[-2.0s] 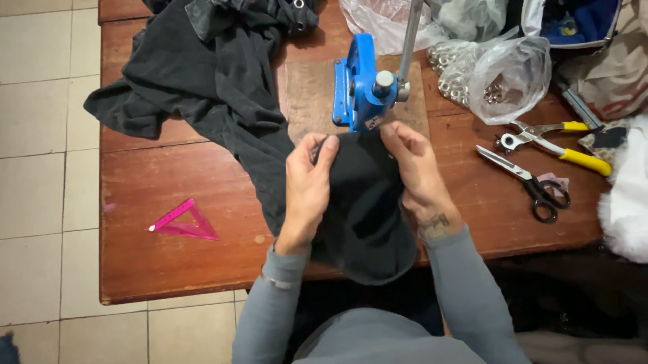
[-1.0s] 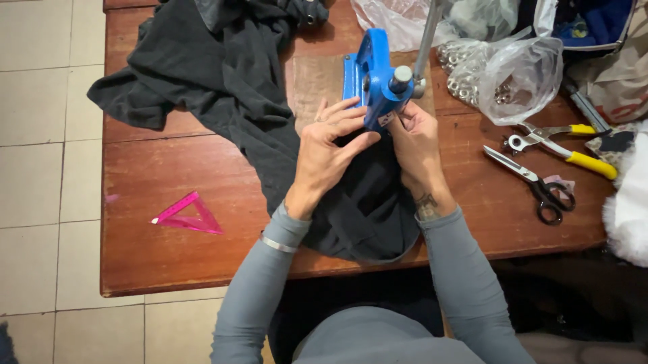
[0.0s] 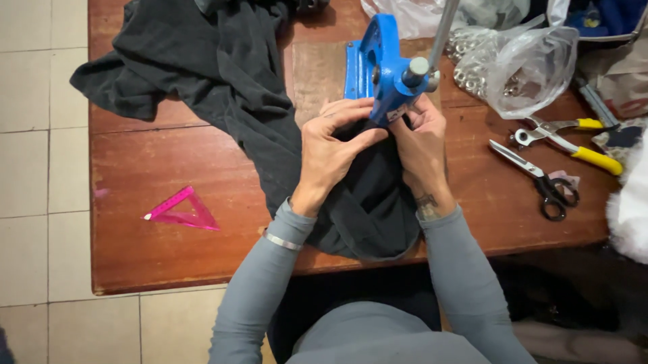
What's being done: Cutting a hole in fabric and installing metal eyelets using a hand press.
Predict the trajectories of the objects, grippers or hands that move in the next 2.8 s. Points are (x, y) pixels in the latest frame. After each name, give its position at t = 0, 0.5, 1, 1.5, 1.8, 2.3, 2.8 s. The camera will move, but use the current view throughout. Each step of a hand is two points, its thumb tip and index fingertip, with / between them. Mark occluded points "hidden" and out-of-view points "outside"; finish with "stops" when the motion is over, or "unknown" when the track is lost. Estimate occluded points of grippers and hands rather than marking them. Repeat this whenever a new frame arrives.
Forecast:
silver eyelet ring: hidden hidden hidden hidden (441, 77) (385, 120) (376, 118)
right hand: (387, 107)/(391, 88) (391, 106)/(397, 89) (390, 100)/(400, 81) (458, 70)/(457, 70) (424, 77)/(444, 69) (396, 121)/(405, 111) (387, 122)/(387, 105)

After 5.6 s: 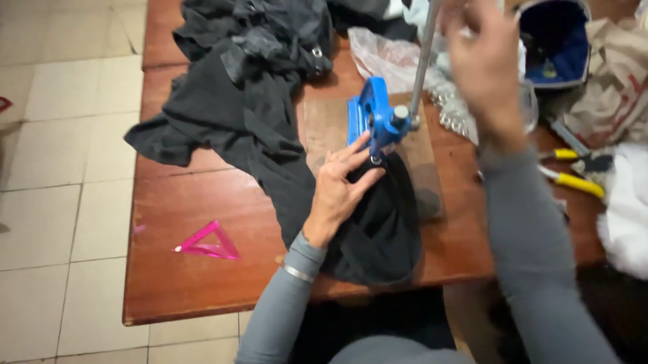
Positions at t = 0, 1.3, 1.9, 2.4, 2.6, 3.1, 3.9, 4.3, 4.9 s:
metal lever of the blue hand press: (427, 42) (421, 69) stops
silver eyelet ring: (376, 159) (372, 165) (437, 255) (399, 224) (375, 227) (369, 224) (369, 224) (369, 224) (399, 203)
silver eyelet barrel: hidden hidden hidden hidden hidden (484, 136) (380, 165) (370, 166) (370, 166)
left hand: (380, 176)/(376, 149) (346, 170)/(343, 161) (335, 230)/(331, 225) (339, 213)/(329, 216) (312, 222)/(306, 225) (331, 217)/(316, 197) (336, 226)/(337, 204) (338, 214)/(338, 207) (363, 203)/(359, 204)
right hand: (431, 54)/(428, 50) (403, 167)/(401, 145) (500, 240)/(479, 243) (441, 218)/(439, 220) (486, 168)/(486, 167) (485, 128)/(494, 124) (385, 168)/(390, 162) (390, 186)/(393, 167) (395, 184)/(389, 187)

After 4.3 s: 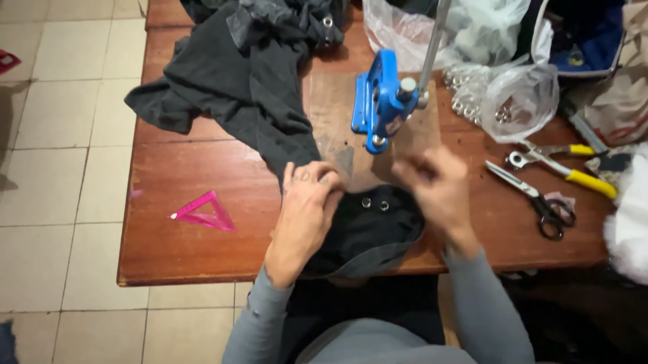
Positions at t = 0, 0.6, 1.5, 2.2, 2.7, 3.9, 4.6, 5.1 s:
silver eyelet ring: (366, 203) (403, 183) hidden hidden hidden hidden hidden hidden
left hand: (337, 191)/(338, 183) (365, 181)/(361, 181) (358, 134)/(351, 113) (381, 150)/(376, 132) stops
right hand: (394, 164)/(399, 144) (400, 163)/(393, 166) (385, 135)/(386, 132) (389, 129)/(393, 125) (387, 129)/(390, 124) (446, 114)/(450, 115) (431, 119)/(436, 110) (391, 143)/(390, 129)

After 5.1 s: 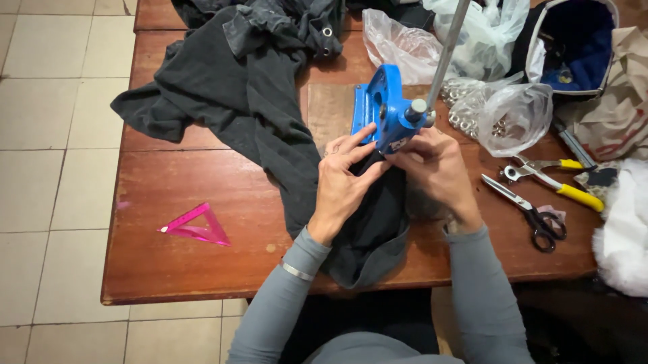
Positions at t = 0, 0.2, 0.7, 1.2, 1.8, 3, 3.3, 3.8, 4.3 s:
metal lever of the blue hand press: (453, 38) (453, 38) (453, 38) (453, 38) (453, 38) (437, 190) (480, 74) (474, 56) (474, 56)
silver eyelet ring: (387, 157) (383, 154) (381, 154) (378, 153) (378, 152) (383, 148) (384, 147) (384, 147) (400, 172)
left hand: (383, 168)/(377, 144) (382, 168)/(376, 144) (379, 167)/(375, 143) (379, 167)/(375, 145) (378, 167)/(375, 142) (389, 155)/(382, 133) (384, 157)/(376, 136) (370, 166)/(353, 131) (361, 192)/(363, 189)
right hand: (393, 158)/(392, 145) (390, 160)/(387, 148) (386, 159)/(390, 146) (384, 159)/(389, 150) (392, 155)/(394, 141) (439, 284)/(449, 276) (477, 203)/(475, 191) (421, 139)/(415, 123) (425, 172)/(423, 161)

